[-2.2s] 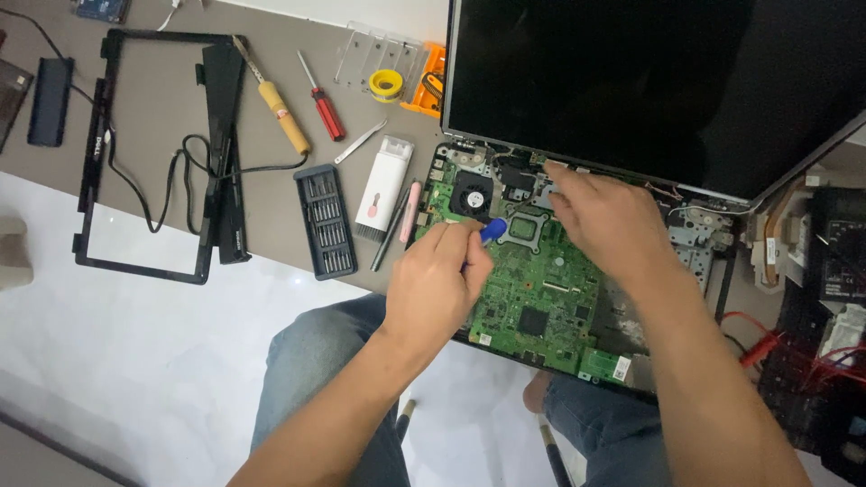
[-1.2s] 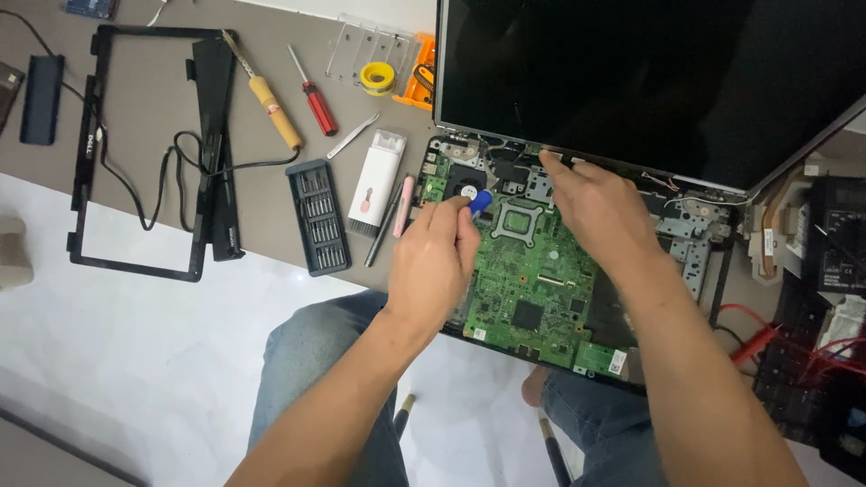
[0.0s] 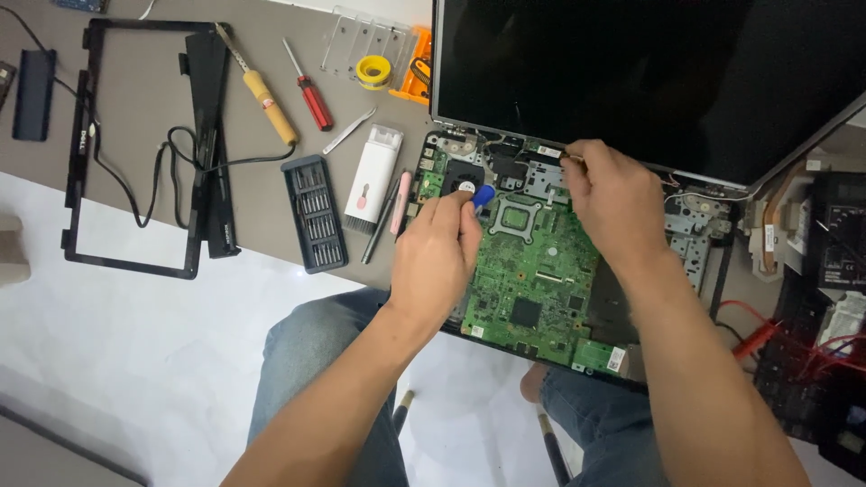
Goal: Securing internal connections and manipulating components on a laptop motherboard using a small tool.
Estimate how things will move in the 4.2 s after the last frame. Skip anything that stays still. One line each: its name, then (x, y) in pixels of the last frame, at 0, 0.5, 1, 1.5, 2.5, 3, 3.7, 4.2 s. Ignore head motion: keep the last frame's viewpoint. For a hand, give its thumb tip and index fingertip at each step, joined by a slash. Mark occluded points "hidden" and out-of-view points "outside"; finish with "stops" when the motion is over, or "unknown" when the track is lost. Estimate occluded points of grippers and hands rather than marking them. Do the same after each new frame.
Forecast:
blue-handled screwdriver: (484, 195) (488, 194) (490, 196) (497, 195) (502, 198) (508, 200) (498, 201) (499, 205)
left hand: (465, 204)/(467, 195) (467, 204)/(468, 193) (481, 211)/(470, 200) (493, 221)/(487, 197) (494, 226)/(525, 207) (511, 232)/(530, 215) (491, 229)/(480, 238) (505, 227)/(478, 230)
right hand: (570, 158)/(571, 148) (565, 148)/(577, 147) (565, 147)/(576, 151) (565, 149)/(577, 150) (554, 168)/(570, 165) (509, 177)/(518, 195) (510, 172)/(505, 184) (507, 173)/(510, 189)

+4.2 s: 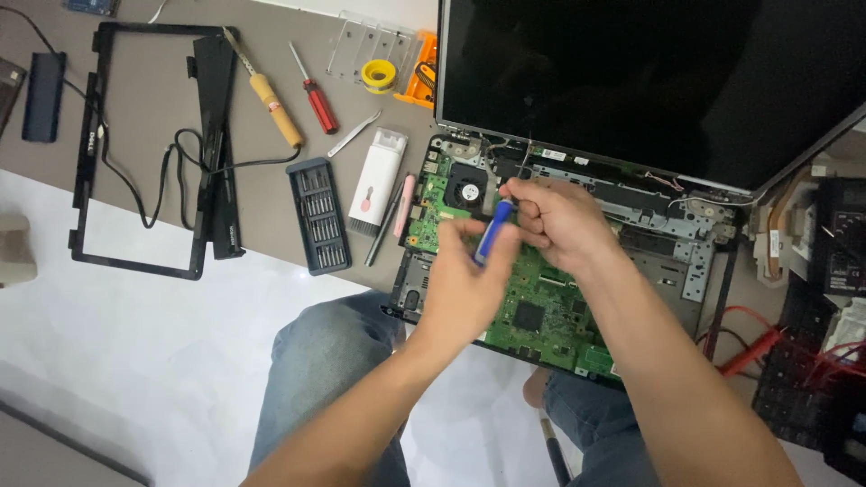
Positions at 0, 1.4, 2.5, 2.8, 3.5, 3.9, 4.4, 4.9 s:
left hand: (510, 233)/(482, 235) (529, 249)/(507, 219) (495, 214)/(523, 247) (521, 231)/(496, 229) (522, 228)/(500, 221) (500, 231)/(491, 209) (511, 224)/(499, 229) (503, 222)/(484, 215)

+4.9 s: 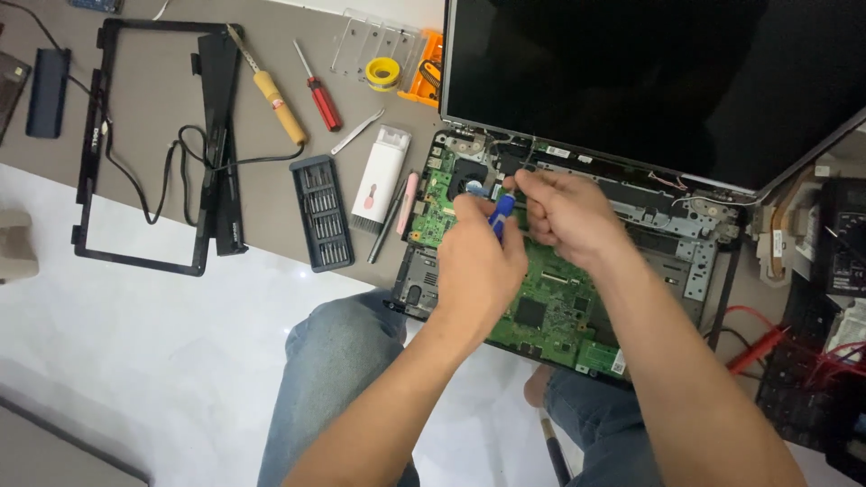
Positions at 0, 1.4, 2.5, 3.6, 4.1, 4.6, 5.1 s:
blue-handled screwdriver: (506, 203) (514, 208) (514, 204) (514, 209) (511, 207) (512, 208) (520, 213)
left hand: (505, 221)/(486, 214) (515, 244)/(495, 238) (512, 240)/(487, 232) (534, 243)/(489, 236) (517, 240)/(490, 237) (519, 237)/(492, 239) (537, 246)/(492, 228)
right hand: (519, 169)/(513, 187) (520, 160)/(519, 184) (527, 160)/(522, 176) (527, 159)/(524, 176) (521, 158)/(518, 175) (523, 160)/(518, 177) (523, 159)/(530, 181)

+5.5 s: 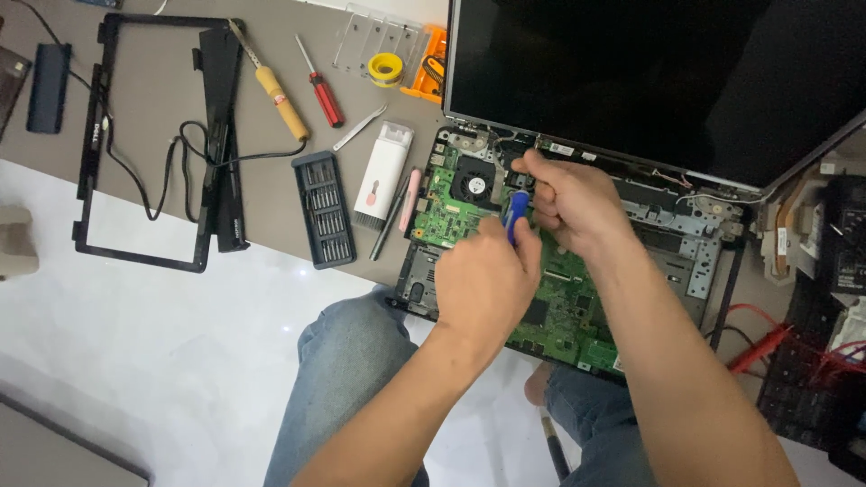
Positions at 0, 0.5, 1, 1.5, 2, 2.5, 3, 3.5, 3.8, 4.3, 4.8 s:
blue-handled screwdriver: (520, 200) (515, 202) (499, 200) (501, 188) (499, 192) (500, 193) (501, 196) (500, 195) (502, 198) (493, 227) (476, 227)
grey display cable with blue tab: (497, 160) (497, 160) (497, 160) (497, 160) (497, 160) (497, 160) (497, 160) (497, 160) (497, 160) (530, 130) (561, 102)
left hand: (523, 226)/(500, 249) (515, 236)/(488, 235) (490, 226)/(473, 233) (484, 208)/(476, 221) (484, 212)/(476, 222) (483, 215)/(475, 225) (484, 217)/(474, 229) (485, 216)/(475, 227) (487, 218)/(477, 228) (483, 248)/(460, 237) (544, 157)/(536, 138)
right hand: (527, 150)/(522, 172) (519, 151)/(528, 178) (584, 162)/(590, 155) (592, 163)/(592, 159) (583, 157)/(582, 152) (578, 159)/(580, 156) (577, 146)/(583, 148) (568, 147)/(577, 150) stops

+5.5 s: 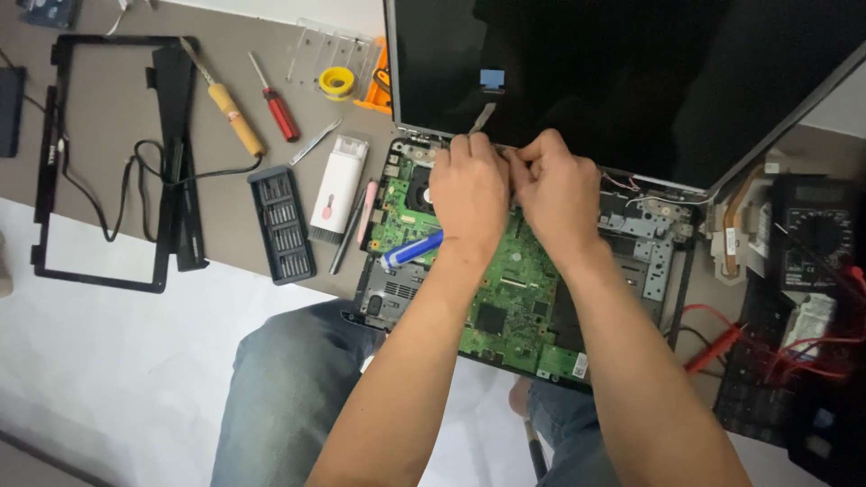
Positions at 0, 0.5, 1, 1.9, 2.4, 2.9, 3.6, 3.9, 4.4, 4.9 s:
blue-handled screwdriver: (430, 242) (430, 242) (430, 242) (430, 242) (430, 242) (430, 242) (441, 243) (445, 244) (451, 244) (462, 250)
grey display cable with blue tab: (484, 114) (470, 109) (468, 106) (456, 175) stops
tiny screw: hidden hidden hidden hidden hidden hidden (513, 236) (503, 231) (532, 197) (557, 191)
left hand: (494, 156)/(485, 160) (490, 155)/(478, 158) (490, 155)/(479, 156) (299, 86)/(302, 81) (348, 44)/(358, 46) (351, 42)/(345, 38) (496, 250)/(505, 243) (487, 246)/(490, 234) (444, 256)/(430, 248) (453, 261)/(452, 248)
right hand: (513, 156)/(523, 161) (513, 159)/(523, 161) (516, 154)/(524, 157) (513, 155)/(531, 165) (514, 157)/(531, 165) (519, 157)/(535, 162) (530, 234)/(506, 231) (518, 234)/(504, 236) (542, 201)/(534, 198) (569, 183)/(552, 185)

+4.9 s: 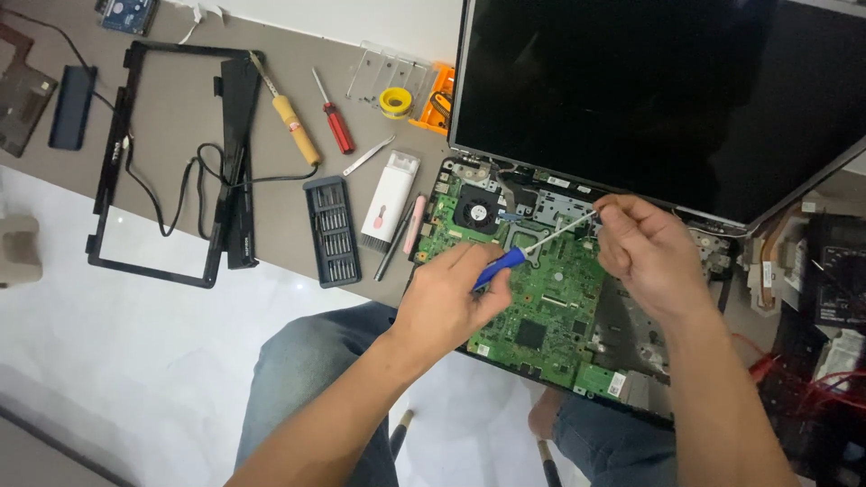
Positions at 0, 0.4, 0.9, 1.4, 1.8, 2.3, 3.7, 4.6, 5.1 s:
blue-handled screwdriver: (514, 257) (511, 258) (509, 265) (486, 239) (493, 238) (497, 233) (506, 249) (494, 245) (487, 234)
tiny screw: (597, 210) (589, 211) (571, 216) hidden hidden hidden (557, 196) hidden hidden
left hand: (502, 267)/(501, 256) (501, 266)/(497, 253) (492, 277)/(499, 291) (478, 251)/(475, 260) (485, 245)/(484, 254) (490, 241)/(487, 250) (500, 259)/(495, 266) (477, 253)/(496, 269) (479, 243)/(484, 259)
right hand: (608, 203)/(592, 204) (596, 207)/(582, 207) (581, 218)/(570, 215) (561, 212)/(556, 197) (564, 211)/(546, 186) (563, 212)/(545, 183) (569, 197)/(556, 192) (567, 209)/(562, 187) (554, 209)/(546, 182)

